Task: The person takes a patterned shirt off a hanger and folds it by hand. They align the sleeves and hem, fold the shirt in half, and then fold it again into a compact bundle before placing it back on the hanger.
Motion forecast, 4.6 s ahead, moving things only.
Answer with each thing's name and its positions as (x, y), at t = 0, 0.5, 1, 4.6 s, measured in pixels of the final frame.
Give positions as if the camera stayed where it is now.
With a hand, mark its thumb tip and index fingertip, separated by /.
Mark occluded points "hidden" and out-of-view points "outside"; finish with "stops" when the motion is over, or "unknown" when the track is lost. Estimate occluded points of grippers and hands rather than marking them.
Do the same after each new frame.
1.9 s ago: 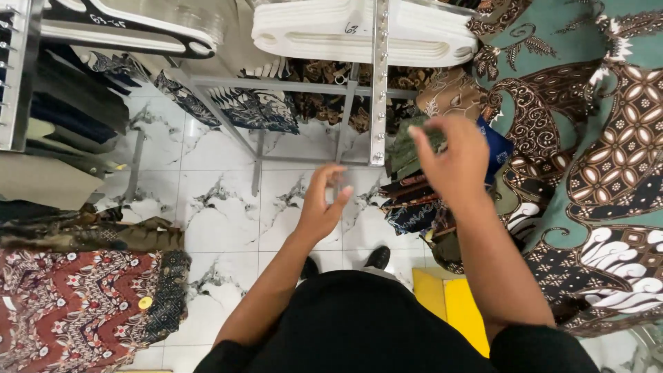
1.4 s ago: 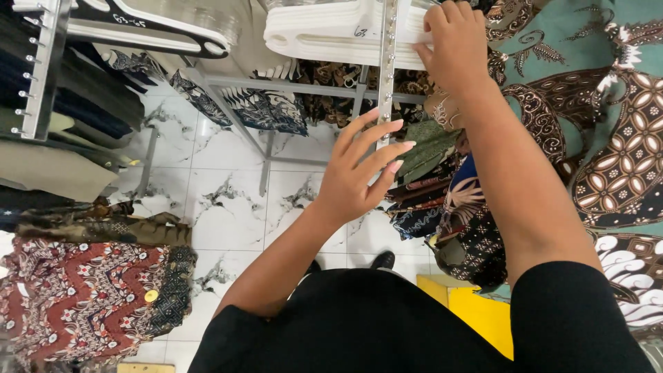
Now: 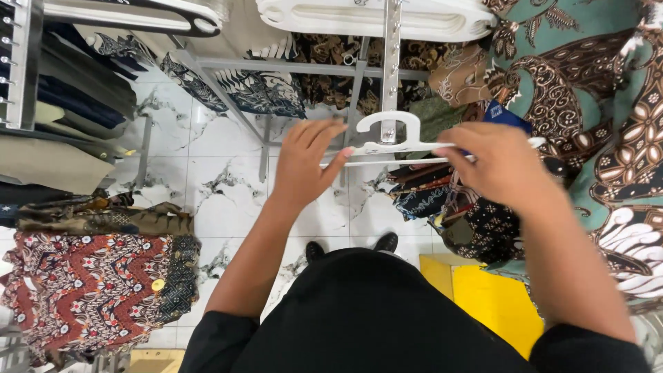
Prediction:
white plastic hanger: (406, 148) (365, 160) (366, 165) (385, 177)
left hand: (350, 150)/(346, 126) (328, 168)/(323, 152) (327, 180)/(321, 155) unknown
right hand: (441, 149)/(439, 146) (410, 164)/(408, 159) (408, 169)/(409, 163) unknown

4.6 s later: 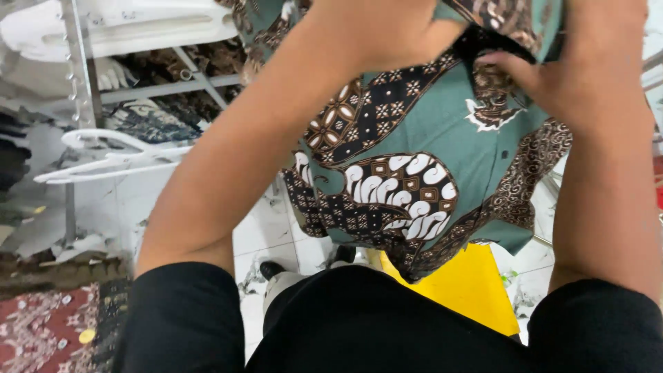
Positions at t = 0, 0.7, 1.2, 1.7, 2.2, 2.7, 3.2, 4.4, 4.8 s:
teal batik shirt: hidden (382, 220) (333, 318) (279, 279) (279, 257) (259, 263) (246, 283) (232, 227) (243, 263)

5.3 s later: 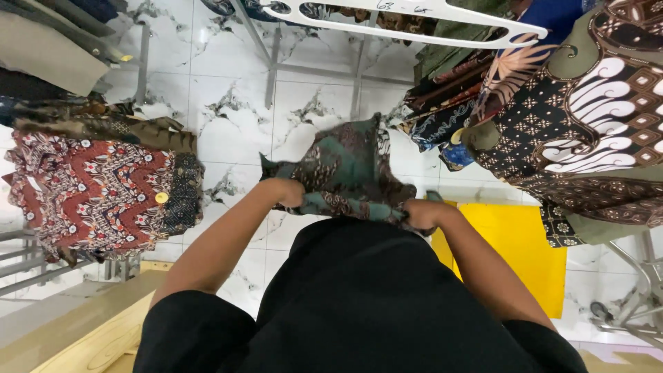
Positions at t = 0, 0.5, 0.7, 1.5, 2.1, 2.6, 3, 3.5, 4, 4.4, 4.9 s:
white plastic hanger: (404, 8) (404, 8) (404, 8) (404, 8) (404, 8) (404, 8) (404, 8) (404, 8) (421, 73) (432, 115) (447, 159)
teal batik shirt: (347, 178) (357, 143) (355, 180) (362, 181) (361, 168) (383, 160) (380, 151) (340, 150) (320, 171) (332, 153) (347, 142)
left hand: (296, 200)/(291, 204) (308, 171)/(319, 152) (303, 200)/(301, 202) (307, 171)/(306, 170) (315, 165)/(327, 141) (332, 151)/(343, 116) (347, 157)/(352, 141) (339, 144)/(327, 125) (310, 138)/(296, 155) (307, 124)/(315, 135) (328, 115)/(338, 135)
right hand: (410, 217)/(407, 218) (424, 181)/(419, 163) (416, 212)/(414, 213) (420, 180)/(417, 179) (407, 159)/(408, 171) (426, 137)/(432, 145) (424, 139)/(423, 121) (424, 15)/outside unknown

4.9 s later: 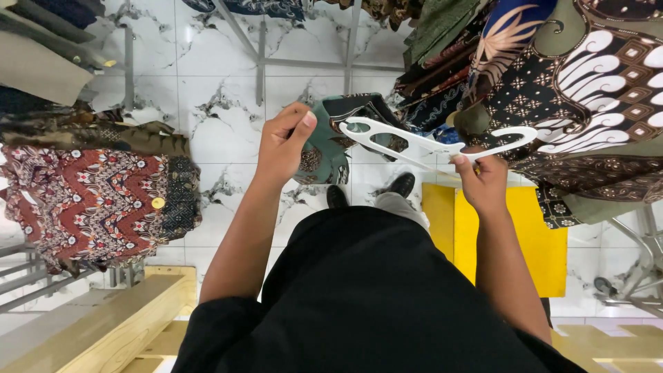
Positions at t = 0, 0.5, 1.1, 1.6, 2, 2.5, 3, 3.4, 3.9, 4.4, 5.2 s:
white plastic hanger: (437, 148) (425, 150) (389, 157) (385, 157) (393, 179) (398, 183) (419, 178) (416, 170) (379, 151) (370, 138) (337, 113)
teal batik shirt: (331, 140) (351, 151) (291, 154) (291, 148) (310, 146) (357, 181) (355, 169) (344, 153) (357, 149) (341, 139) (364, 117)
left hand: (310, 114)/(322, 133) (356, 130)/(355, 133) (366, 159)/(362, 152) (368, 159)/(361, 156) (377, 175)/(372, 170) (349, 183)/(327, 163) (304, 153)/(293, 141) (268, 135)/(260, 119) (349, 129)/(360, 122) (333, 88)/(336, 94) (303, 50)/(315, 58)
right hand: (458, 150)/(451, 156) (442, 153)/(444, 157) (400, 154)/(416, 163) (392, 162)/(399, 171) (390, 187)/(377, 180) (401, 189)/(396, 191) (423, 178)/(419, 183) (417, 173)/(416, 179) (378, 159)/(391, 163) (392, 156)/(389, 118) (407, 146)/(408, 146)

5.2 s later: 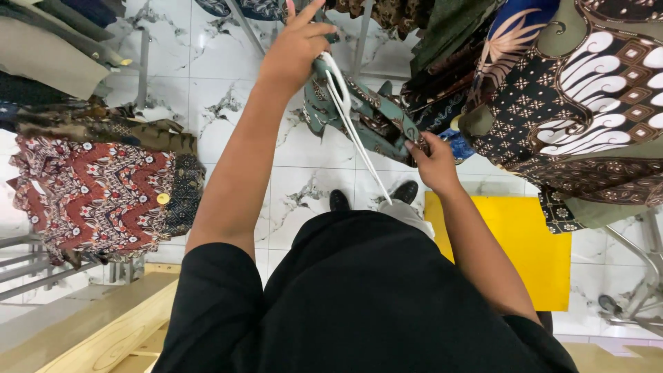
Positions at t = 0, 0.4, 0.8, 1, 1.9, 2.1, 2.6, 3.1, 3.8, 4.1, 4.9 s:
white plastic hanger: (342, 109) (322, 72) (352, 79) (370, 70) (415, 42) (418, 7) (387, 10) (391, 23) stops
teal batik shirt: (368, 114) (355, 118) (371, 127) (377, 124) (382, 90) (375, 74) (372, 68) (365, 68) (347, 74) (340, 71) (370, 87)
left hand: (312, 47)/(322, 54) (297, 36)/(310, 40) (308, 29)/(322, 36) (317, 50)/(328, 47) (346, 42)/(354, 23) (340, 11)/outside (298, 23)/(296, 17) (257, 60)/(237, 53) (199, 125)/(196, 130) (192, 127)/(189, 128) (318, 164)/(307, 147)
right hand: (409, 144)/(410, 144) (417, 157)/(408, 152) (408, 182)/(410, 162) (395, 182)/(414, 184) (456, 58)/(486, 67) (463, 22)/(499, 38) (442, 25)/(481, 22) (472, 81)/(475, 78) (348, 102)/(352, 105) (363, 93)/(371, 93) (369, 170)/(372, 162)

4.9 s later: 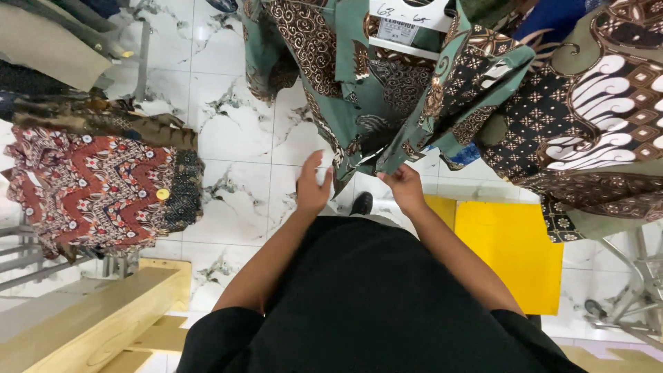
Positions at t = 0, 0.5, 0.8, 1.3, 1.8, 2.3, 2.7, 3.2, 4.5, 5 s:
left hand: (329, 168)/(319, 151) (356, 162)/(356, 145) (365, 176)/(367, 161) (377, 179)/(379, 162) (380, 183)/(382, 165) (381, 180)/(385, 162) (384, 182)/(399, 163) (390, 179)/(390, 167) (397, 178)/(394, 179) (397, 182)/(395, 180)
right hand: (378, 175)/(382, 167) (391, 196)/(397, 194) (394, 183)/(400, 190) (387, 181)/(385, 181) (390, 182)/(388, 182) (391, 180)/(389, 180) (390, 181)/(388, 180) (401, 177)/(411, 171) (409, 169)/(420, 184) (409, 170)/(423, 185)

